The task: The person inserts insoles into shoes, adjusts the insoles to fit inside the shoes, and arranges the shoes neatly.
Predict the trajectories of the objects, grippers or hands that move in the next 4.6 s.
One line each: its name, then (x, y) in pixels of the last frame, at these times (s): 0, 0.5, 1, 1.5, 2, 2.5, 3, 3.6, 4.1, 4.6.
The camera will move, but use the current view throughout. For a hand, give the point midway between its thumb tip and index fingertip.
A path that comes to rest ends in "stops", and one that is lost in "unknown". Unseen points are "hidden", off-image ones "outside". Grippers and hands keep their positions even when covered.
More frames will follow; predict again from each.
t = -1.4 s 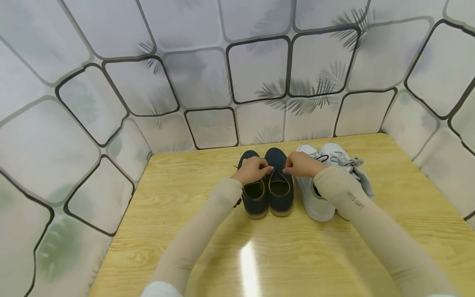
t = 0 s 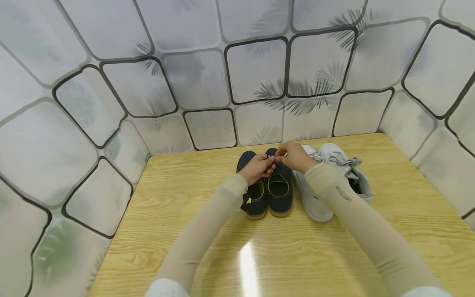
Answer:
navy blue shoe: (253, 186) (253, 186) (253, 186) (253, 186) (253, 186) (253, 186) (253, 186) (248, 182) (239, 180) (239, 182)
navy blue shoe: (278, 182) (278, 183) (279, 183) (278, 183) (278, 182) (277, 182) (277, 182) (274, 180) (270, 177) (270, 177)
left hand: (275, 160) (273, 160) (274, 160) (270, 160) (269, 162) (263, 166) (258, 173) (254, 205) (246, 201) (306, 196)
right hand: (277, 158) (273, 162) (277, 165) (272, 159) (273, 158) (286, 161) (282, 171) (276, 200) (272, 199) (340, 193)

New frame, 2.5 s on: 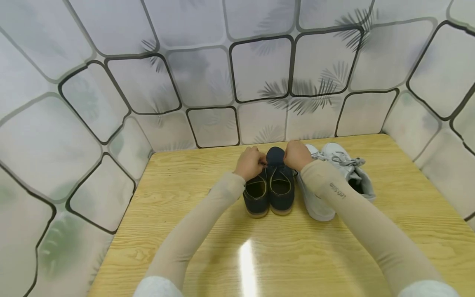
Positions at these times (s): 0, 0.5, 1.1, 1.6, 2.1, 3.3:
navy blue shoe: (255, 185) (255, 185) (251, 180) (242, 178) stops
left hand: (266, 165) (261, 171) (257, 203) (248, 200) (309, 196) (315, 199)
right hand: (289, 160) (285, 170) (279, 199) (274, 198) (343, 193) (351, 195)

